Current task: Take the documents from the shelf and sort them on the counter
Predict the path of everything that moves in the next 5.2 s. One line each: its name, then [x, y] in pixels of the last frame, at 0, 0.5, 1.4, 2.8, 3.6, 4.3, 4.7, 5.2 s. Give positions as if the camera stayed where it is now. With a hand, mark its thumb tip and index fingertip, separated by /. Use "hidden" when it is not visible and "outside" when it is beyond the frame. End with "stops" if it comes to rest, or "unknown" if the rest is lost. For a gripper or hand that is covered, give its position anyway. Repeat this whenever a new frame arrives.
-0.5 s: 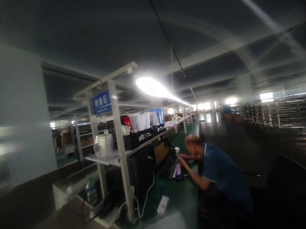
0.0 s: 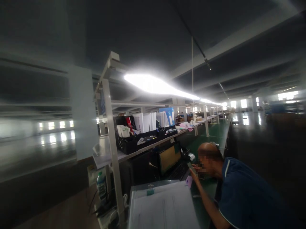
bundle of clear plastic document folders: hidden [174, 148] [167, 116] [148, 114] [144, 120] [148, 121] [146, 119] [144, 119]

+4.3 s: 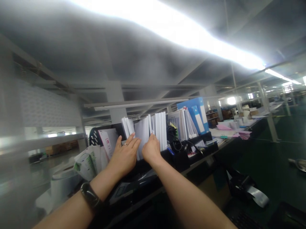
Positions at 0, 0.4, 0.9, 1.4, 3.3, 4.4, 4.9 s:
bundle of clear plastic document folders: [146, 132] [141, 128] [137, 131] [139, 130] [141, 134] [75, 178] hidden
group of white-spined folders: [161, 130] [161, 130] [155, 127] [147, 131] [152, 133] [152, 133] hidden
stack of printed documents: [188, 122] [188, 122] [188, 122] [188, 122] [185, 113] hidden hidden
left hand: [133, 152]/[141, 141] [140, 149]/[149, 140] [139, 149]/[146, 137] [138, 152]/[147, 141] [138, 156]/[147, 148] unknown
right hand: [146, 144]/[152, 133] [144, 150]/[143, 138] [156, 139]/[161, 131] [159, 136]/[160, 128] [189, 117]/[190, 118] unknown

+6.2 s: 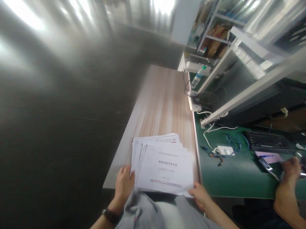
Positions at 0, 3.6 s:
stack of printed documents: [162, 165] [158, 158]
left hand: [133, 171]/[132, 166] [142, 180]/[148, 173]

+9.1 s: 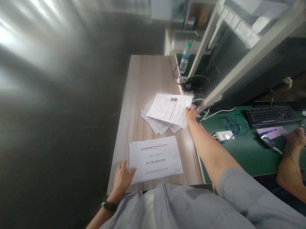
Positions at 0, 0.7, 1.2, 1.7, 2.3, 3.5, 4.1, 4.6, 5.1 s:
stack of printed documents: [155, 159] [154, 163] [153, 167] [151, 170] [162, 179] [150, 172] [145, 163] [145, 173] [145, 173]
form sheet with small black picture: [161, 129] [168, 110] stops
white cover sheet with red stripe: [155, 159] [153, 162] [155, 162] [156, 163] [164, 172] [214, 211] [187, 205] [167, 201] [167, 218]
left hand: [133, 166]/[127, 161] [137, 176]/[134, 179] unknown

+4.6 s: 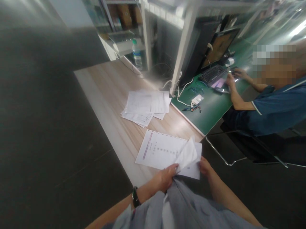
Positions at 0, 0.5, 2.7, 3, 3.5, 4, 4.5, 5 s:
stack of printed documents: [164, 152] [164, 152] [141, 173] [141, 175] [148, 176] [149, 163] stops
white cover sheet with red stripe: [189, 160] [196, 167] [183, 135] stops
hole-punched title sheet: [163, 151] [163, 151] [142, 165] [142, 168] [131, 135] [132, 126] [140, 123] [129, 125]
sheet with circuit board photos: hidden hidden hidden hidden [150, 166] [150, 158] [141, 128] [131, 127]
left hand: [169, 177]/[177, 165] [177, 186]/[185, 170] [131, 179]/[129, 177] [140, 192]/[138, 182] [109, 142]/[109, 137] [121, 128]/[121, 124] [128, 130]/[126, 129] [115, 122]/[114, 122]
right hand: [194, 155]/[193, 156] [201, 163]/[198, 163] [166, 179]/[167, 180] [164, 177]/[167, 176] [168, 177]/[168, 175] [167, 170]/[170, 170] [162, 172]/[162, 166] [167, 176]/[167, 176]

